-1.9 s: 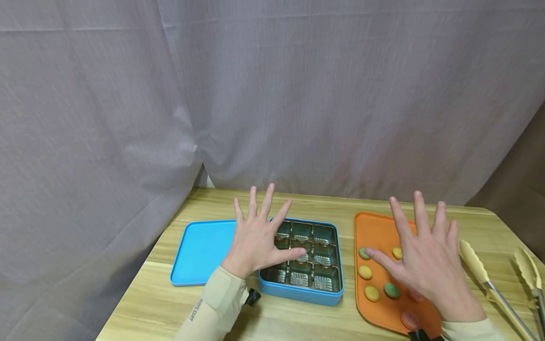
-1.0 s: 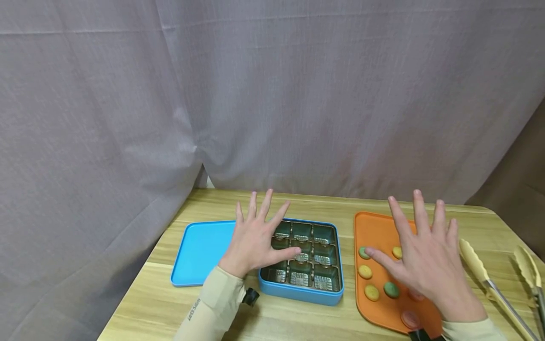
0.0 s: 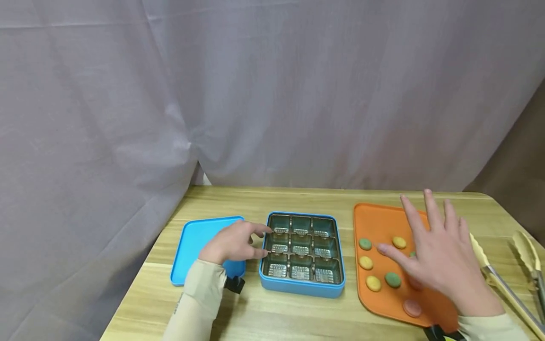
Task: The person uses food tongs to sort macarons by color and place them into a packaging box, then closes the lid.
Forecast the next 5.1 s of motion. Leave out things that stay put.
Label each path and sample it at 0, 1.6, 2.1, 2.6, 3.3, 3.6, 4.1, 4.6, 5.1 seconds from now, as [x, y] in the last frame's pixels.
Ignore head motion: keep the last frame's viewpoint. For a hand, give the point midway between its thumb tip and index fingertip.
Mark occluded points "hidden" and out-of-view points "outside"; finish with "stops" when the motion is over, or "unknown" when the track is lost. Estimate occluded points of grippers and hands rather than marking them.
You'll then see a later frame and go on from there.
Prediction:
metal tongs with cream tips: [499, 280] hidden hidden hidden [476, 313] [473, 318] [473, 319] [469, 309] [441, 284]
pink macaron: [416, 283] [416, 283] [416, 283] [416, 283] [416, 283] [416, 283] [416, 282] [412, 274] [385, 254]

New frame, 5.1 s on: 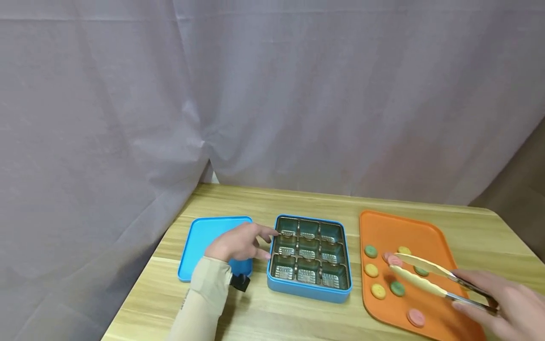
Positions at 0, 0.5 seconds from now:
metal tongs with cream tips: [447, 295] [411, 279]
pink macaron: [394, 261] [360, 253]
right hand: [457, 286] [420, 271]

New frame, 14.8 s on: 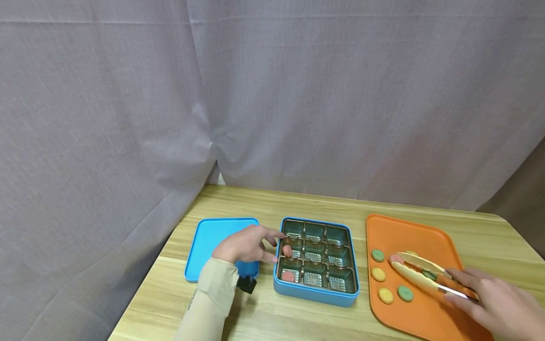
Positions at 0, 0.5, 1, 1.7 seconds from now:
metal tongs with cream tips: [440, 287] [437, 277] [420, 265] [379, 251]
pink macaron: [397, 259] [393, 249] [378, 239] [340, 230]
right hand: [449, 278] [449, 272] [430, 261] [390, 245]

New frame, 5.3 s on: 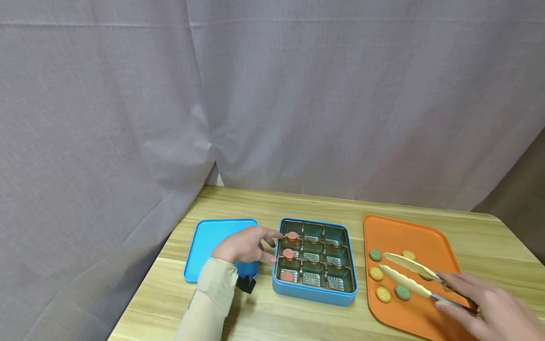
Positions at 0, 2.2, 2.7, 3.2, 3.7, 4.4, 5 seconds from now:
metal tongs with cream tips: [433, 296] hidden [456, 320] [452, 303] [428, 291] [385, 286] [363, 288]
green macaron: [402, 293] hidden [403, 282] [399, 267] [377, 258] [336, 261] [318, 268]

